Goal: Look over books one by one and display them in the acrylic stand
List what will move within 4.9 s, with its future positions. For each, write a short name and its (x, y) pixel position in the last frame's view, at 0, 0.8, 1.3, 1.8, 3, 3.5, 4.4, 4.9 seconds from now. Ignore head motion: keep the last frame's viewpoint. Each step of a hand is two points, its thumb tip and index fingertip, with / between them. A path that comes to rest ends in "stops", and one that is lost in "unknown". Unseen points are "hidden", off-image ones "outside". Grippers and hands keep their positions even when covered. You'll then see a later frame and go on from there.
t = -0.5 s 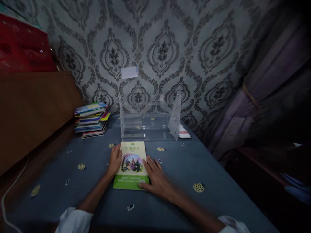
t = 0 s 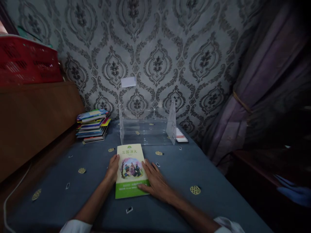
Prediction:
cream and green book: (131, 170) (138, 143) (140, 144) (141, 145) (143, 137) (146, 162) (148, 172) (147, 172)
left hand: (121, 153)/(120, 154) (129, 135)/(130, 133) (137, 145)/(133, 141) (136, 144)/(133, 141) (131, 135)/(135, 133) (137, 165)/(143, 159) (138, 176)/(147, 171) (134, 174)/(145, 168)
right hand: (138, 187)/(140, 162) (149, 149)/(148, 143) (150, 151)/(148, 149) (150, 150)/(148, 149) (153, 147)/(151, 144) (158, 157)/(151, 152) (136, 158)/(131, 152) (151, 159)/(148, 150)

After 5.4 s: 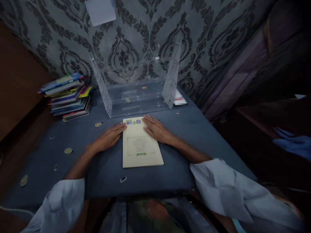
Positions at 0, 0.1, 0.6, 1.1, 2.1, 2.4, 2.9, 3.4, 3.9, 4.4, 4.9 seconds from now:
cream and green book: (140, 142) (140, 141) (140, 142) (140, 142) (140, 140) (140, 141) (141, 142) (140, 142) (140, 143) (144, 145) (156, 119)
left hand: (119, 135)/(128, 127) (120, 138)/(128, 131) (126, 158)/(136, 152) (147, 130)/(151, 125) (155, 168)/(160, 155) (155, 167)/(157, 156) (154, 164)/(156, 157) (153, 166)/(156, 157) (117, 143)/(133, 142) (129, 149)/(139, 141) (139, 111)/(139, 119)
right hand: (144, 129)/(140, 119) (143, 129)/(140, 119) (143, 127)/(140, 119) (151, 115)/(144, 111) (148, 123)/(141, 120) (154, 138)/(145, 134) (167, 159)/(154, 152) (163, 163)/(153, 153) (159, 164)/(151, 153) (164, 157)/(154, 143) (192, 124)/(164, 119)

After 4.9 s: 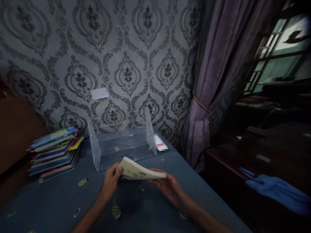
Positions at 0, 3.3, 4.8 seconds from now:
cream and green book: (139, 172) (135, 101) (135, 101)
left hand: (123, 165)/(125, 173) (126, 96)/(124, 99) (75, 131)/(72, 132)
right hand: (167, 176)/(147, 171) (147, 101)/(146, 105) (144, 180)/(140, 179)

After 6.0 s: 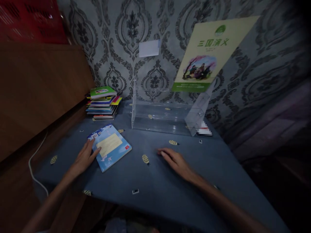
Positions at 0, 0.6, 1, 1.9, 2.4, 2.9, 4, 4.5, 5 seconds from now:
blue fairy tale book: (109, 146) (129, 165) (148, 159) (148, 160) (146, 158) (139, 159) stops
left hand: (99, 149)/(95, 140) (120, 165)/(121, 151) (140, 162)/(140, 146) (139, 141)/(140, 134) (139, 140)/(140, 134) (139, 137)/(144, 133) (161, 153)/(156, 152) (161, 152)/(156, 153) (162, 155)/(157, 153)
right hand: (161, 153)/(156, 152) (144, 159)/(139, 153) (161, 153)/(156, 149) (149, 143)/(147, 135) (162, 137)/(157, 132) (166, 135)/(160, 135) (174, 139)/(167, 136) (176, 139)/(168, 135) (169, 146)/(162, 145)

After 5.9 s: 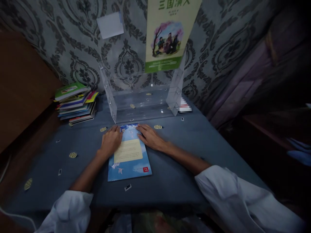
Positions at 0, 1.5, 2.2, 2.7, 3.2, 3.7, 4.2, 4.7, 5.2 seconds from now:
blue fairy tale book: (128, 151) (127, 145) (127, 143) (127, 145) (127, 146) (127, 146) (126, 145) (126, 146) (127, 150)
left hand: (121, 131)/(121, 128) (127, 129)/(135, 124) (138, 156)/(146, 152) (142, 167)/(146, 160) (142, 167)/(146, 161) (141, 165)/(146, 161) (137, 169)/(142, 162) (113, 172)/(117, 160) (116, 186)/(116, 167)
right hand: (138, 135)/(134, 130) (142, 127)/(137, 117) (139, 131)/(134, 122) (141, 143)/(135, 138) (151, 160)/(142, 155) (152, 161)/(143, 155) (149, 167)/(140, 165) (146, 170)/(139, 167) (146, 185)/(139, 166)

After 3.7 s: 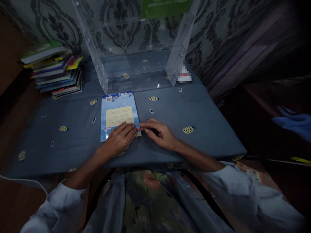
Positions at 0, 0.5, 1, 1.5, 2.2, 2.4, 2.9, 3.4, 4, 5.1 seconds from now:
blue fairy tale book: (120, 116) (119, 116) (118, 117) (120, 122) (131, 150) (129, 144) (125, 100) (134, 118) stops
left hand: (135, 134)/(139, 131) (130, 138)/(135, 131) (107, 142)/(110, 131) (111, 153)/(110, 137) (106, 180)/(113, 168) (99, 176)/(105, 153) (102, 106)/(110, 107) (116, 113)/(113, 114) (116, 107)/(119, 101) (125, 100)/(135, 98)
right hand: (145, 129)/(136, 125) (142, 135)/(134, 134) (139, 138)/(133, 135) (139, 151)/(133, 135) (160, 172)/(148, 164) (159, 150)/(150, 142) (148, 109)/(145, 113) (149, 115)/(154, 120) (146, 107)/(143, 104) (149, 106)/(144, 103)

